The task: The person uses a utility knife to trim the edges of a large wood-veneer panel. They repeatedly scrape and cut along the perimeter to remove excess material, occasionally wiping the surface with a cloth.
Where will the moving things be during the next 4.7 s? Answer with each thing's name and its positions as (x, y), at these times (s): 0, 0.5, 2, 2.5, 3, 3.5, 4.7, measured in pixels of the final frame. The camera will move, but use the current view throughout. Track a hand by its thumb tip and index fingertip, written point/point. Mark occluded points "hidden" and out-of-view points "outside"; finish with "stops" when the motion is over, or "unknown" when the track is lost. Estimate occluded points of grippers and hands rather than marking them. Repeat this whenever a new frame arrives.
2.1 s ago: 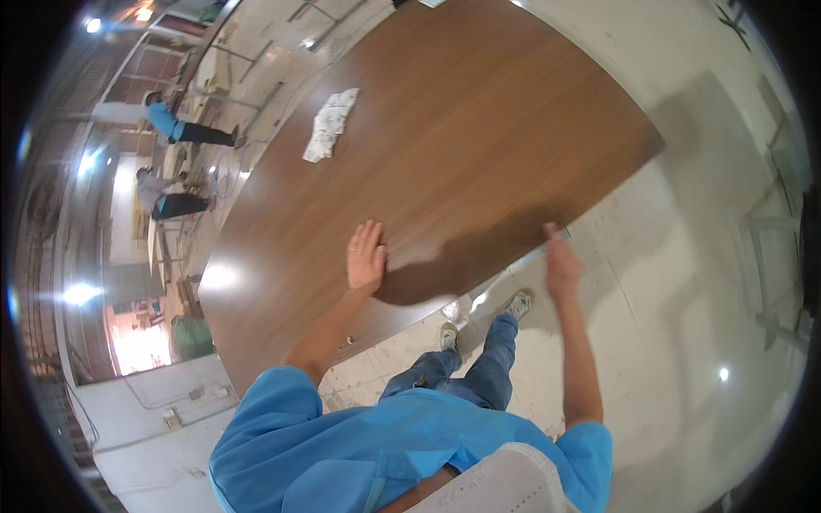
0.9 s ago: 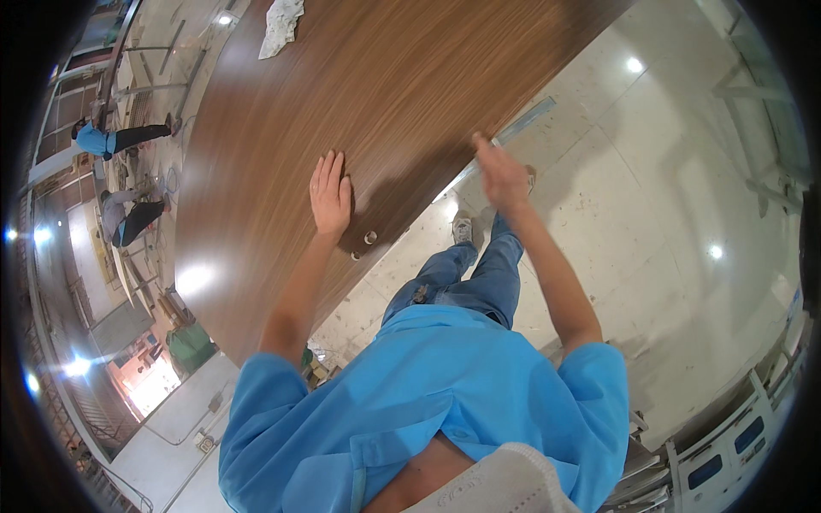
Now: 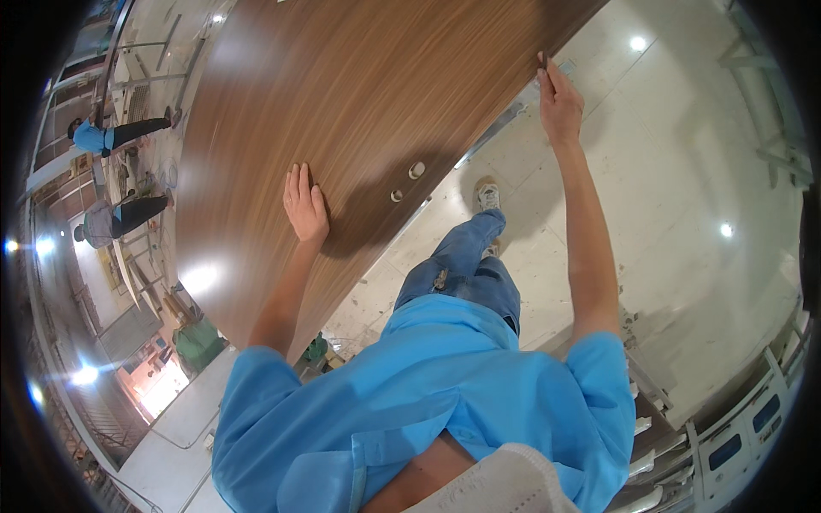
thin metal utility knife blade: (541, 60) (480, 143) (412, 200) (412, 198) (397, 226) (362, 282) (347, 290)
left hand: (315, 187)/(304, 164) (317, 180)/(304, 157) (324, 167)/(310, 145) (294, 241)/(282, 221) (259, 294)/(250, 280) (266, 313)/(256, 299) (266, 306)/(255, 293)
right hand: (538, 80)/(538, 60) (473, 155)/(468, 139) (413, 216)/(408, 202) (412, 217)/(410, 200) (396, 244)/(391, 230) (363, 291)/(354, 280) (348, 302)/(344, 295)

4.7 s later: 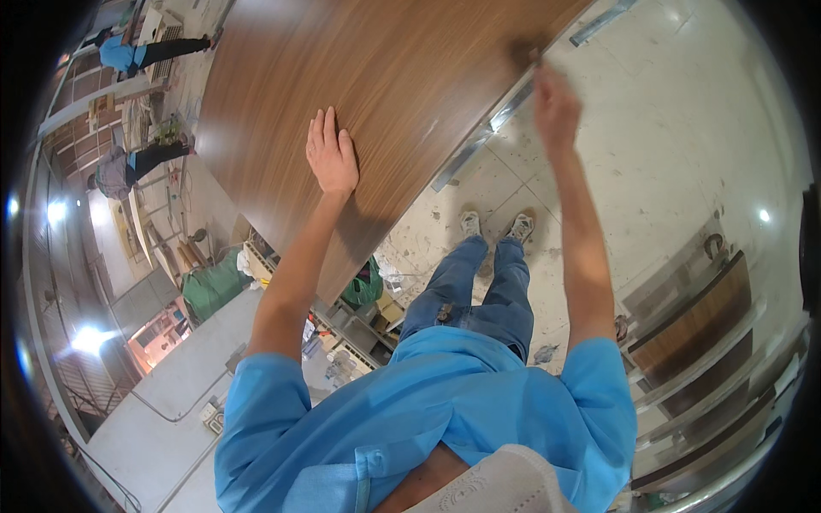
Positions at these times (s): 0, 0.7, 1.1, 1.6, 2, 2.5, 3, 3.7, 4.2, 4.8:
thin metal utility knife blade: (535, 56) (459, 134) (421, 193) (371, 247) (456, 151) (431, 178) (377, 231) (385, 227) (376, 244) (354, 277)
left hand: (344, 132)/(329, 108) (350, 128)/(334, 106) (354, 137)/(342, 112) (293, 220)/(282, 200) (302, 207)/(284, 192) (301, 204)/(283, 189) (297, 203)/(280, 187) (297, 200)/(281, 183) (301, 197)/(283, 181) (315, 189)/(295, 175)
right hand: (526, 88)/(526, 66) (463, 149)/(457, 131) (426, 198)/(415, 185) (389, 247)/(377, 235) (454, 169)/(454, 152) (426, 203)/(422, 186) (385, 245)/(377, 235) (386, 244)/(379, 232) (376, 260)/(368, 249) (359, 285)/(350, 276)

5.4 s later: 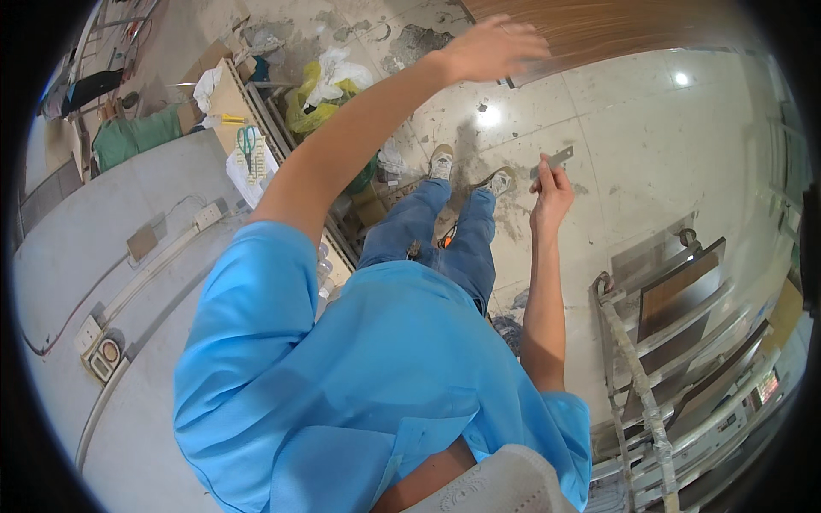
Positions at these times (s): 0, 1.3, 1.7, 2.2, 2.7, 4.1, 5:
thin metal utility knife blade: (554, 162) (520, 91) (520, 91) (589, 73) (592, 189) (547, 57) (647, 43)
left hand: (522, 60)/(540, 45) (498, 86)/(498, 88) (497, 84)/(498, 85) (518, 58)/(525, 44) (536, 81)/(561, 67) (370, 190)/(372, 169) (385, 175)/(385, 163)
right hand: (541, 162)/(540, 155) (521, 93)/(515, 93) (520, 92)/(517, 93) (596, 85)/(591, 83) (596, 185)/(593, 177) (551, 78)/(550, 55) (647, 50)/(648, 41)

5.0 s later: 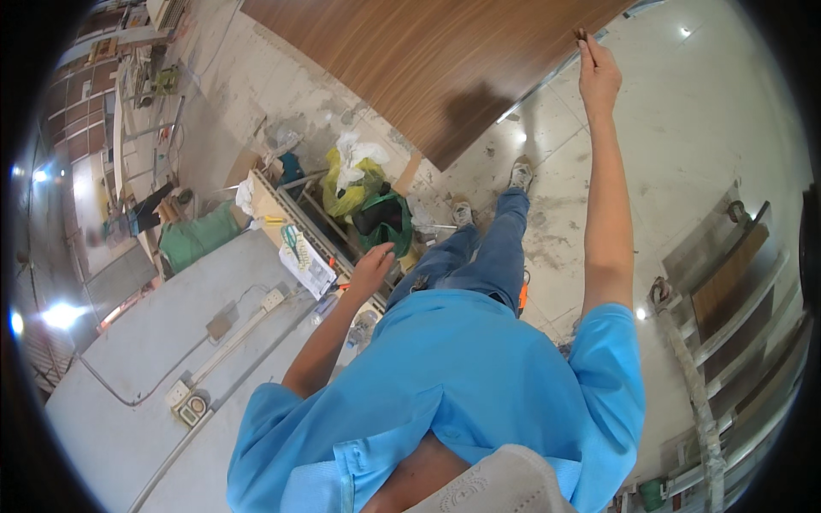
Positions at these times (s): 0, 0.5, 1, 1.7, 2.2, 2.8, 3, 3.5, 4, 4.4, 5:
thin metal utility knife blade: (580, 36) (457, 144) (546, 192) (589, 116) (637, 30) outside outside (497, 100) outside (618, 10) (595, 52)
left hand: (391, 256)/(391, 245) (385, 253)/(384, 242) (405, 122)/(411, 117) (365, 95)/(390, 90) (375, 139)/(380, 136) (418, 100)/(392, 82) (421, 94)/(395, 76) (421, 83)/(394, 66) (409, 95)/(383, 76) (415, 88)/(389, 71) (513, 74)/(510, 40)
right hand: (582, 44)/(581, 32) (456, 163)/(451, 147) (542, 198)/(543, 191) (586, 123)/(581, 119) (632, 37)/(628, 37) outside (641, 5)/outside (513, 121)/(500, 91) outside (618, 20)/(615, 6) (593, 66)/(590, 51)

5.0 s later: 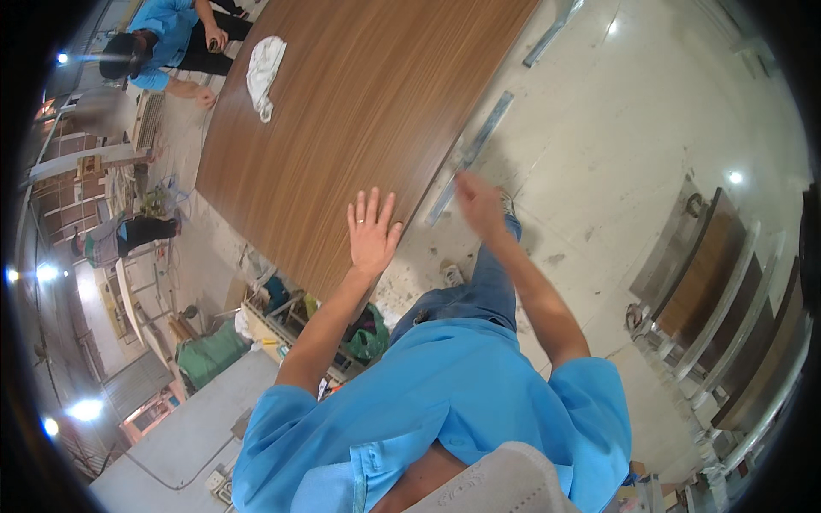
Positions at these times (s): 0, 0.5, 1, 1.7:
thin metal utility knife blade: (458, 173) outside (455, 129) (457, 129)
left hand: (395, 223)/(385, 193) (458, 129)/(460, 105) (410, 129)/(398, 114) (401, 167)/(384, 148)
right hand: (459, 189)/(453, 175) outside (477, 129)/(465, 118) (469, 137)/(458, 127)

